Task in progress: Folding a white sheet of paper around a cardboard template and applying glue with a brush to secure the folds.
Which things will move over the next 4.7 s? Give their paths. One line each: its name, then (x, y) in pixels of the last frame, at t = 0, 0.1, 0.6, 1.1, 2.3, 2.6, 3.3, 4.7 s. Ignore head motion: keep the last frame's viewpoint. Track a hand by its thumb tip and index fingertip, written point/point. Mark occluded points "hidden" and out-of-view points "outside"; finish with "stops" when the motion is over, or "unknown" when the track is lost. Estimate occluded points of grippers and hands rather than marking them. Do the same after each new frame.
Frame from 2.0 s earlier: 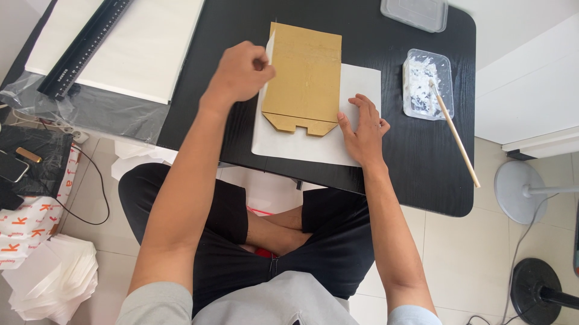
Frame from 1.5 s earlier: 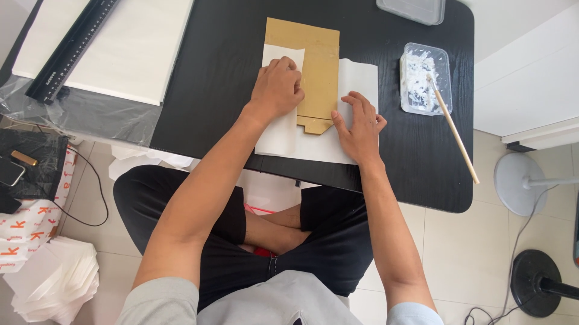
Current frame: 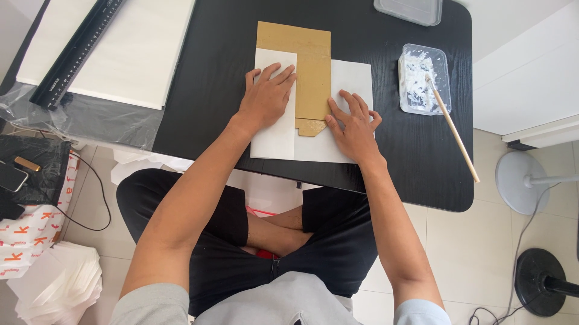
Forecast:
left hand: (287, 89)/(295, 77) (288, 89)/(295, 77) (288, 90)/(295, 78) (288, 91)/(295, 78) (288, 90)/(296, 77) (284, 90)/(290, 66) (283, 87)/(293, 75) (275, 85)/(292, 67)
right hand: (326, 116)/(329, 103) (326, 116)/(329, 103) (335, 107)/(362, 82) (353, 102)/(376, 78) (313, 101)/(315, 97) (290, 111)/(299, 110) (302, 80)/(293, 61) (328, 139)/(320, 128)

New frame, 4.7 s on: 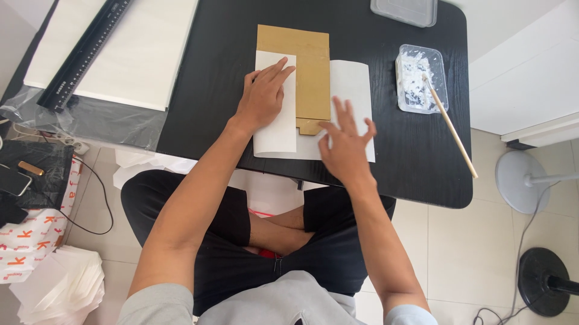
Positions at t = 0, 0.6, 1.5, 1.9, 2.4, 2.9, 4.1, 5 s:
left hand: (276, 86)/(293, 69) (345, 170)/(343, 168) (258, 106)/(253, 96) (258, 106)/(253, 94) (258, 101)/(256, 89) (258, 101)/(256, 90) (255, 100)/(254, 91) (243, 96)/(233, 74)
right hand: (329, 138)/(321, 128) (319, 136)/(304, 120) (325, 115)/(332, 104) (325, 117)/(331, 104) (323, 121)/(332, 107) (323, 121)/(332, 107) (322, 120)/(332, 105) (322, 118)/(339, 101)

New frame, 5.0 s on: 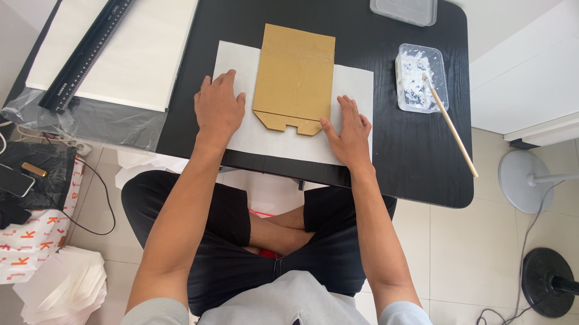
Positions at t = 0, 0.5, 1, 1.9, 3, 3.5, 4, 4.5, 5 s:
left hand: (241, 95)/(231, 74) (236, 75)/(216, 52) (240, 72)/(232, 83) (280, 95)/(286, 90) (286, 105)/(293, 90) (286, 105)/(293, 91) (286, 105)/(293, 90) (286, 105)/(291, 79) (284, 104)/(294, 88)
right hand: (320, 116)/(338, 99) (324, 119)/(337, 99) (324, 118)/(336, 100) (318, 120)/(330, 104) (339, 119)/(367, 102) (359, 112)/(390, 88) (351, 98)/(359, 82) (292, 110)/(295, 84) (304, 90)/(302, 70)

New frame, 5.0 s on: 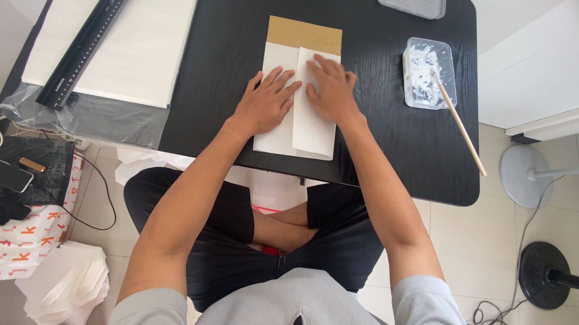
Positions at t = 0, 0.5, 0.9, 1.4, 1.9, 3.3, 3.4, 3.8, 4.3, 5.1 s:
left hand: (291, 99)/(300, 82) (289, 101)/(293, 76) (292, 103)/(295, 78) (291, 101)/(296, 83) (290, 100)/(297, 81) (228, 99)/(264, 101) (226, 103)/(263, 105) (222, 114)/(260, 116) (215, 136)/(254, 143) (271, 82)/(279, 66)
right hand: (310, 84)/(309, 64) (286, 112)/(283, 79) (249, 158)/(242, 119) (317, 133)/(329, 114) (313, 82)/(311, 60) (303, 80)/(301, 61) (302, 80)/(301, 61) (303, 80)/(301, 61) (303, 80)/(301, 60) (295, 84)/(303, 54)

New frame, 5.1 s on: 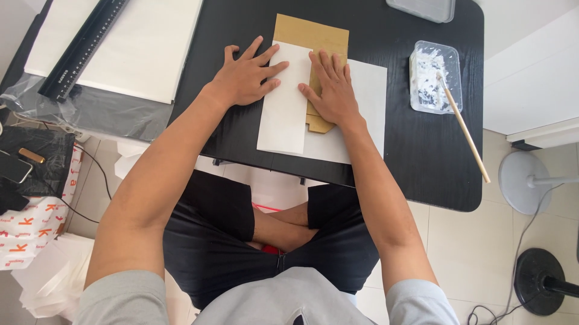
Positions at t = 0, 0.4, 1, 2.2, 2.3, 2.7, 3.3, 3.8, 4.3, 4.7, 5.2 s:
left hand: (279, 80)/(287, 64) (283, 89)/(294, 75) (298, 180)/(320, 159) (258, 133)/(278, 121) (255, 141)/(275, 128) (255, 139)/(269, 136) (241, 129)/(266, 122) (243, 140)/(258, 144) (282, 92)/(292, 86) (284, 96)/(300, 89) (283, 95)/(297, 90)
right hand: (302, 83)/(311, 53) (301, 84)/(310, 56) (306, 81)/(310, 57) (306, 82)/(310, 57) (306, 81)/(310, 57) (307, 81)/(311, 57) (307, 81)/(311, 57) (307, 81)/(311, 57) (306, 84)/(310, 58) (307, 84)/(311, 59) (348, 96)/(376, 75)

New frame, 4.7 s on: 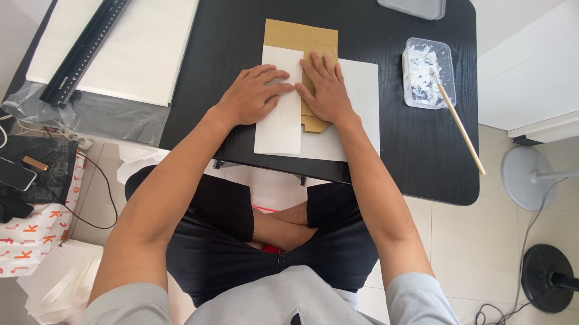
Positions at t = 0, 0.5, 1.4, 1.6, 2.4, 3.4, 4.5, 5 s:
left hand: (277, 96)/(292, 89) (276, 95)/(290, 90) (276, 94)/(291, 90) (277, 94)/(291, 90) (281, 84)/(292, 74) (286, 86)/(300, 86) stops
right hand: (299, 84)/(302, 59) (340, 94)/(368, 73) (314, 89)/(320, 96) (300, 96)/(305, 104) (305, 87)/(294, 66) (325, 87)/(337, 65) (307, 181)/(330, 155) (338, 96)/(342, 79)

